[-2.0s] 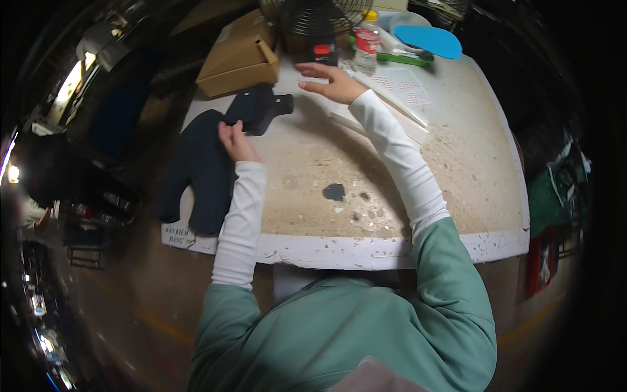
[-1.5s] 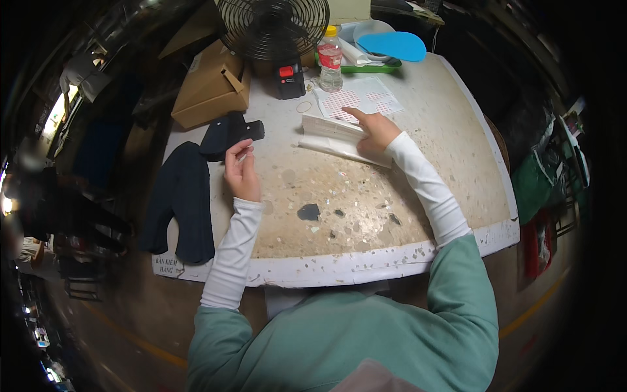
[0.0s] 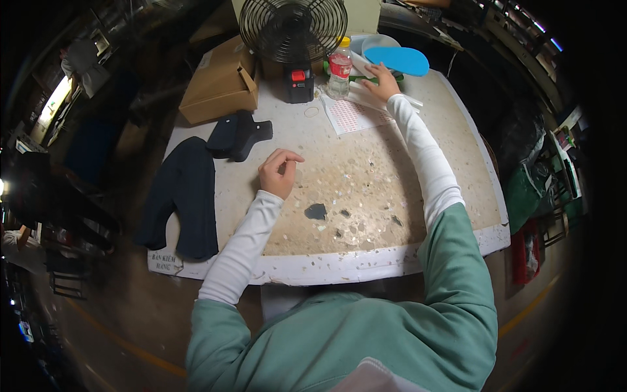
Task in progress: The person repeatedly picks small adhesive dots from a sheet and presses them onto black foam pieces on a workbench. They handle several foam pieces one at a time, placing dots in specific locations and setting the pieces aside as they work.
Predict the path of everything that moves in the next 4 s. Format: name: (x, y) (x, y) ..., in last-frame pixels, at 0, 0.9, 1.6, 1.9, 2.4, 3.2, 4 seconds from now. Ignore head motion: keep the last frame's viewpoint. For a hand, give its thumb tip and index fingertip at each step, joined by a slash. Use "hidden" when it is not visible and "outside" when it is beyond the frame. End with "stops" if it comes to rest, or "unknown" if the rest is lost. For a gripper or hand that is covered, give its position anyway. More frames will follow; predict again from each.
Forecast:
stack of large U-shaped black foam pieces: (183, 186) (183, 186) (188, 185) (195, 185) (194, 190) (262, 219) (254, 192)
curled white sticker sheet: (367, 69) (327, 148) (331, 149) (330, 148) (331, 147) (334, 147) (345, 157)
left hand: (289, 159)/(298, 161) (308, 172)/(300, 155) (172, 144)/(162, 142) (185, 138)/(172, 150) (185, 140)/(173, 152) (310, 192)/(303, 179) (244, 233)/(245, 210)
right hand: (363, 80)/(364, 66) (369, 112)/(365, 94) (349, 132)/(349, 132) (350, 133)/(348, 130) (350, 132)/(349, 130) (352, 133)/(351, 130) (364, 135)/(360, 133)

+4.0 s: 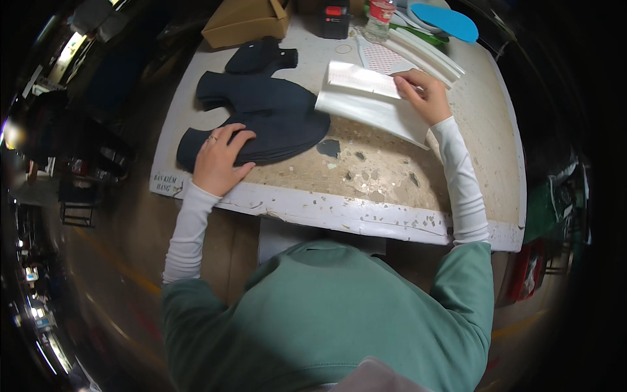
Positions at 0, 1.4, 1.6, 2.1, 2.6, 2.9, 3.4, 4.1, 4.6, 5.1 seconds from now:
stack of large U-shaped black foam pieces: (266, 118) (254, 110) stops
curled white sticker sheet: (372, 100) (360, 151) stops
left hand: (249, 159)/(253, 135) (349, 123)/(346, 121) (349, 123)/(347, 122) (351, 126)/(348, 125) (350, 129)/(347, 127) (350, 129)/(348, 127) (352, 131)/(350, 128) (348, 129)/(350, 127) (353, 132)/(354, 129) (352, 134)/(354, 129)
right hand: (396, 81)/(392, 79) (381, 122)/(381, 114) (380, 124)/(382, 116) (378, 127)/(372, 104) (379, 125)/(379, 95) (376, 129)/(378, 94) (373, 132)/(372, 100) (372, 132)/(363, 109) (373, 133)/(372, 99) (371, 138)/(365, 100)

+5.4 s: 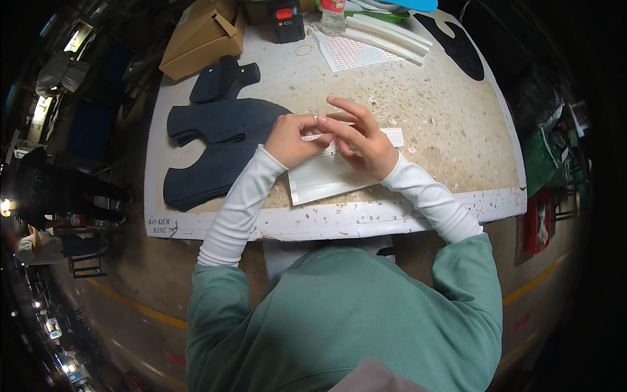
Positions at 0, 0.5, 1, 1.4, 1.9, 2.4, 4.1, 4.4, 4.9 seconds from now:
curled white sticker sheet: (339, 161) (339, 146) (323, 63) (322, 69) stops
left hand: (327, 138)/(326, 133) (315, 124)/(315, 111) (271, 141)/(266, 130) (284, 161)/(264, 130) (255, 145)/(260, 116) (256, 155)/(257, 132) (254, 155)/(255, 134) (275, 165)/(260, 142) (263, 159)/(259, 134)
right hand: (343, 140)/(320, 120) (366, 115)/(357, 89) (340, 52)/(338, 42) (278, 132)/(278, 127) (292, 109)/(292, 105) (292, 106)/(291, 100) (285, 138)/(273, 124) (289, 122)/(276, 111) (284, 126)/(281, 121)

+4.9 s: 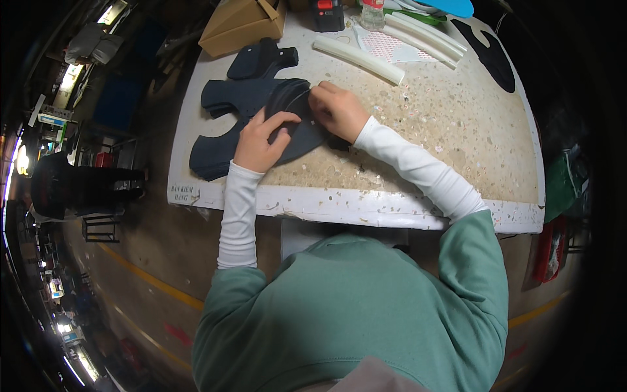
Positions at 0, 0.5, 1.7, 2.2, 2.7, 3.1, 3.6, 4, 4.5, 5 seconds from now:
stack of large U-shaped black foam pieces: (261, 118) (262, 119) (261, 120) (261, 119) (262, 120) (260, 119) (259, 120) (260, 119) (251, 123) (240, 120)
curled white sticker sheet: (360, 60) (360, 60) (360, 60) (360, 60) (360, 60) (360, 60) (360, 60) (356, 57) (364, 49) (359, 83)
left hand: (294, 138)/(293, 113) (285, 131)/(284, 114) (300, 142)/(310, 124) (312, 144)/(303, 121) (294, 135)/(293, 123) (277, 128)/(272, 121) (286, 128)/(292, 113) (293, 133)/(287, 122) (181, 129)/(169, 127) (316, 100)/(319, 72)
right hand: (317, 110)/(315, 104) (326, 99)/(322, 86) (320, 122)/(322, 118) (331, 100)/(332, 97) (336, 96)/(338, 93) (328, 110)/(328, 108) (325, 103)/(324, 97) (376, 61)/(376, 51) (385, 43)/(382, 40) (376, 64)/(372, 66)

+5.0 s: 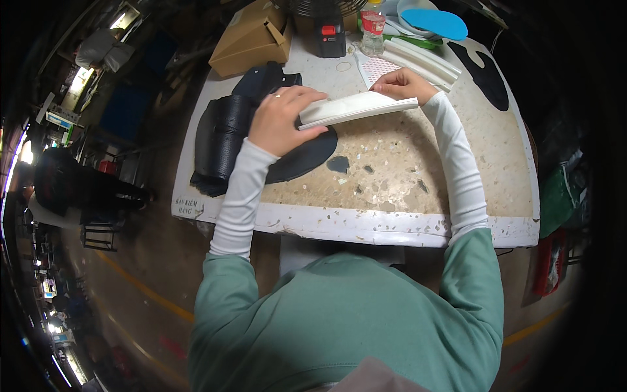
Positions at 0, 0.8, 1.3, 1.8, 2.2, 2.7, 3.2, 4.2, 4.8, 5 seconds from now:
curled white sticker sheet: (358, 108) (357, 110) (355, 129) (346, 136) (342, 138) (344, 142) (356, 133) (347, 137) (359, 135) (357, 135)
left hand: (318, 124)/(321, 97) (327, 110)/(324, 104) (331, 115)/(331, 110) (331, 122)/(331, 120) (330, 121)/(331, 122) (330, 124)/(330, 124) (325, 119)/(325, 118) stops
right hand: (374, 89)/(371, 91) (390, 60)/(388, 55) (344, 99)/(341, 95) (337, 114)/(334, 107) (335, 117)/(335, 113) (333, 117)/(335, 111) (350, 107)/(340, 87) (336, 114)/(324, 77) (409, 58)/(409, 26) (451, 77)/(452, 47)

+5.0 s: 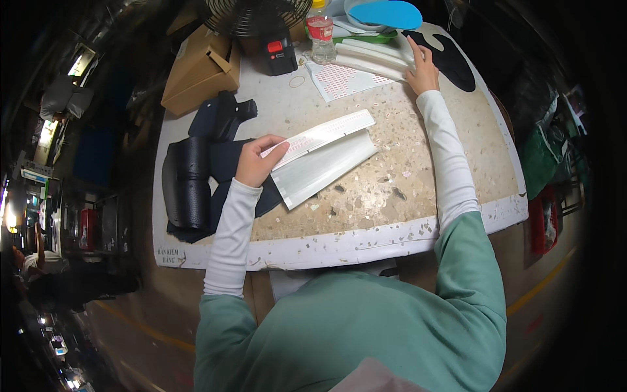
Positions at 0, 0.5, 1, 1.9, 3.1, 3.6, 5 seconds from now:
curled white sticker sheet: (320, 157) (320, 156) (322, 142) (379, 59) (377, 68) stops
left hand: (286, 146)/(288, 146) (286, 148)/(288, 145) (288, 153)/(289, 135) (260, 136)/(263, 129) (249, 134)/(252, 134) (265, 145)/(270, 137) (268, 195)/(261, 174)
right hand: (411, 68)/(407, 37) (410, 66)/(430, 47) (341, 115)/(318, 69) (347, 69)/(340, 66) (275, 158)/(277, 154) (280, 139)/(280, 133) (281, 161)/(280, 158)

